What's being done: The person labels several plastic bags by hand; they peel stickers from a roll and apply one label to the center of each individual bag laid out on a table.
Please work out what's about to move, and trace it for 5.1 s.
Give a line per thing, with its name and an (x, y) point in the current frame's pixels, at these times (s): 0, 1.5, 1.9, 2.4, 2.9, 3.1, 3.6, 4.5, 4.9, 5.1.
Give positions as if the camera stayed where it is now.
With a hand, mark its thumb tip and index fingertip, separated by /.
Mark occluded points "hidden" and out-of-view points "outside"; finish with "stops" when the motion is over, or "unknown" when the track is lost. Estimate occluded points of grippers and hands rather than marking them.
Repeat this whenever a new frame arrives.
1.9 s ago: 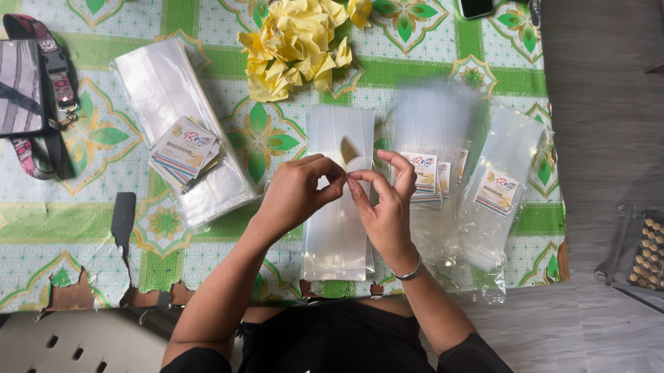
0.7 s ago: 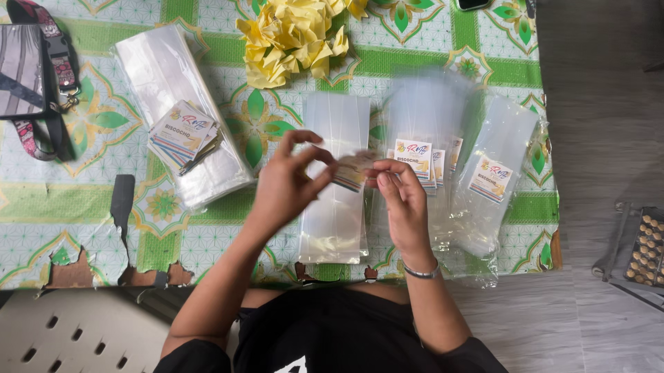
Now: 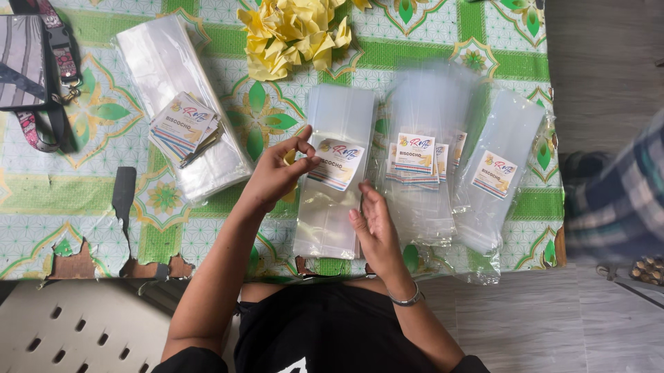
printed Biscocho sticker: (336, 164) (332, 185) (335, 183) (394, 176) (437, 179) (424, 183) (416, 179) (424, 187) stops
clear plastic bag: (334, 173) (334, 173) (330, 173) (398, 174) (439, 175) (429, 174) (420, 168) (424, 175) stops
yellow sticker backing paper: (292, 157) hidden (289, 162) (279, 173) (294, 170) hidden hidden hidden hidden hidden
left hand: (313, 162)/(310, 161) (315, 182)/(293, 157) (305, 154)/(294, 158) (298, 155)/(292, 155) (322, 156)/(294, 170) (337, 37)/(302, 16) (343, 170)/(349, 164) (307, 204)/(294, 177) (213, 143)/(190, 121) (199, 135)/(186, 118)
right hand: (352, 212)/(361, 184) (339, 195)/(352, 166) (340, 189)/(353, 162) (424, 171)/(426, 160) (470, 182)/(468, 171) (458, 186)/(459, 172) (445, 180)/(449, 165) (334, 195)/(349, 165) (357, 199)/(363, 181) (357, 203)/(357, 191)

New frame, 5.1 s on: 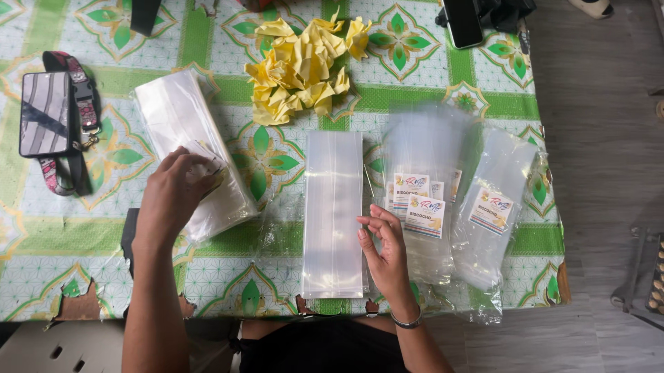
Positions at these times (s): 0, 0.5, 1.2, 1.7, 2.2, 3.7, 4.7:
bunch of printed stickers: (201, 163) (189, 163) (205, 188) (374, 252) (405, 203) (374, 142) (380, 144)
left hand: (211, 174)/(200, 160) (219, 175)/(212, 148) (212, 167)/(194, 150) (366, 318)/(385, 260) (400, 254)/(394, 196) (348, 123)/(352, 94) (375, 160)/(368, 90)
right hand: (361, 233)/(360, 222) (366, 234)/(363, 226) (346, 235)/(345, 203) (410, 227)/(361, 211) (466, 164)/(393, 143) (449, 130)/(389, 114) (411, 143)/(383, 116)

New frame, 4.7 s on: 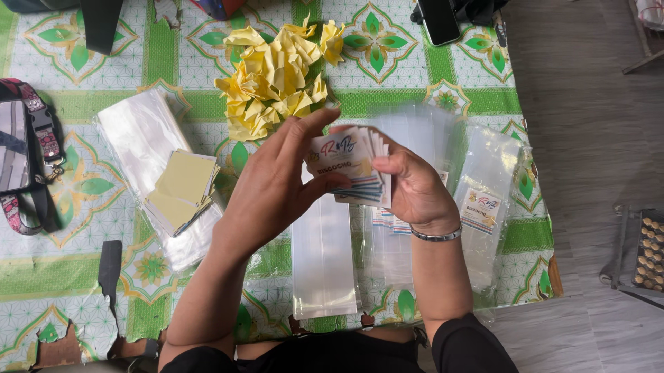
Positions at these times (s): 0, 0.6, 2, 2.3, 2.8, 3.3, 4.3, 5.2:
bunch of printed stickers: (351, 166) (329, 125) (350, 190) (340, 162) (361, 163) (366, 161) (362, 178) (373, 154)
left hand: (347, 183)/(332, 112) (316, 137)/(297, 118) (338, 195)/(339, 156) (323, 151)/(297, 119) (357, 186)/(351, 110) (370, 233)/(346, 170) (364, 226)/(347, 176) (331, 161)/(331, 154)
right hand: (384, 160)/(353, 133) (431, 124)/(388, 110) (355, 158)/(321, 167) (393, 142)/(301, 146) (392, 178)/(341, 125) (393, 117)/(337, 118) (378, 142)/(341, 141) (346, 154)/(340, 140)

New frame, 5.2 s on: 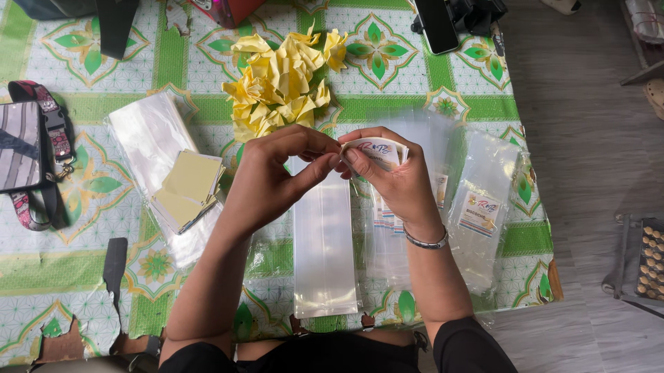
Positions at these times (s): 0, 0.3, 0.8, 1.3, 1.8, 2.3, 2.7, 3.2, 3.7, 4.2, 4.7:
bunch of printed stickers: (376, 153) (369, 157) (369, 160) (435, 149) (369, 161) (408, 157) (384, 208) (379, 222) (377, 225) (368, 223) (357, 221)
printed Biscocho sticker: hidden hidden hidden (346, 126) (326, 117) (342, 141) (337, 202) (304, 182) (328, 225) stops
yellow sticker backing paper: hidden hidden hidden hidden (324, 114) (191, 177) (231, 202) (264, 223) (287, 236) hidden hidden
left hand: (335, 160)/(335, 153) (332, 164)/(328, 157) (329, 171)/(328, 160) (306, 151)/(302, 144) (328, 157)/(317, 152) (297, 211)/(270, 170) (313, 217)/(308, 209) (290, 191)/(285, 195) (312, 228)/(309, 232) (312, 228)/(306, 227) (312, 228)/(289, 210)
right hand: (350, 153)/(343, 140) (342, 161)/(339, 150) (342, 163)/(343, 152) (392, 131)/(422, 115) (341, 154)/(354, 139) (382, 159)/(390, 137) (361, 215)/(364, 196) (361, 227)/(363, 210) (352, 226)/(361, 218) (347, 226)/(356, 215) (341, 232)/(343, 209)

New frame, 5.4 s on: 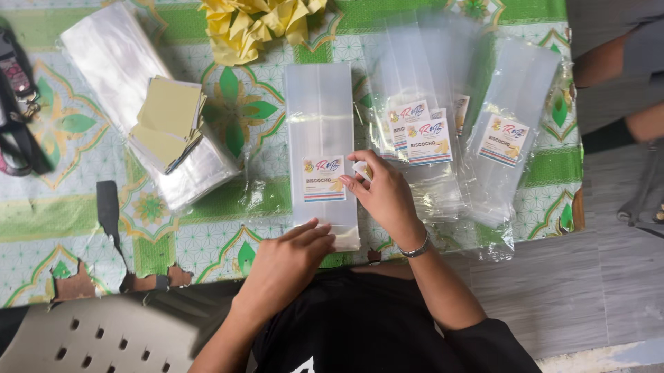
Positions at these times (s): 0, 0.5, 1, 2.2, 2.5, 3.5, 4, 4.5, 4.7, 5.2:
bunch of printed stickers: (362, 170) (392, 192) (491, 170) (389, 192) (383, 188) (408, 199) (361, 222) (373, 214) (368, 220) (367, 190)
printed Biscocho sticker: (324, 178) (330, 187) (407, 142) stops
clear plastic bag: (322, 159) (329, 175) (404, 123) stops
printed Biscocho sticker: hidden hidden hidden hidden hidden (336, 177) (327, 179) (322, 196) (333, 195) (312, 203)
yellow sticker backing paper: hidden hidden hidden hidden hidden hidden (325, 177) (319, 193) (328, 208) (293, 207)
left hand: (327, 254)/(331, 238) (354, 270)/(359, 264) (353, 247)/(354, 241) (346, 194)/(352, 191) (341, 195)/(334, 190) (305, 187)/(299, 186) (335, 214)/(328, 212) (326, 225)/(319, 220) (343, 241)/(322, 221) (268, 200)/(269, 204)
right hand: (342, 179)/(352, 159) (366, 198)/(370, 175) (477, 159)/(487, 144) (363, 195)/(370, 178) (355, 193)/(363, 173) (377, 191)/(402, 172) (341, 217)/(348, 200) (345, 216)/(355, 199) (340, 224)/(351, 208) (336, 201)/(345, 180)

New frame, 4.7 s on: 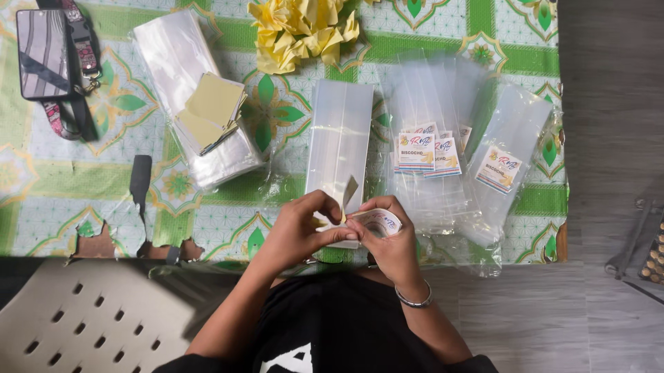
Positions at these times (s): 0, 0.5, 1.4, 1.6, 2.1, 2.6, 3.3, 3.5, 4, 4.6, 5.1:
bunch of printed stickers: (378, 222) (381, 193) (386, 175) (379, 170) (370, 166) (374, 166) (473, 163) (464, 170) (366, 178) (357, 185) (363, 184)
printed Biscocho sticker: (350, 193) (332, 196) (346, 166) (340, 162) (340, 159) (346, 163) (425, 157) (428, 153) stops
yellow sticker backing paper: (343, 205) (316, 197) (298, 167) (296, 165) hidden hidden (292, 156) hidden hidden hidden (311, 181)
clear plastic bag: (338, 163) (338, 163) (338, 163) (338, 163) (338, 163) (340, 152) (425, 147) (428, 144) stops
left hand: (355, 235)/(337, 215) (295, 187)/(294, 191) (326, 163)/(323, 165) (323, 161)/(318, 160) (325, 161)/(306, 140) (328, 148)/(303, 140) (316, 148)/(304, 146) (317, 145)/(308, 142) (332, 178)/(333, 177) (331, 182)/(327, 182) (333, 187)/(332, 184)
right hand: (351, 223)/(363, 209) (351, 199)/(362, 181) (361, 174)/(373, 158) (355, 170)/(368, 159) (350, 168)/(363, 150) (355, 170)/(366, 149) (456, 161)/(475, 147) (447, 160)/(453, 150) (343, 181)/(351, 168) (339, 188)/(343, 175) (345, 184)/(350, 173)

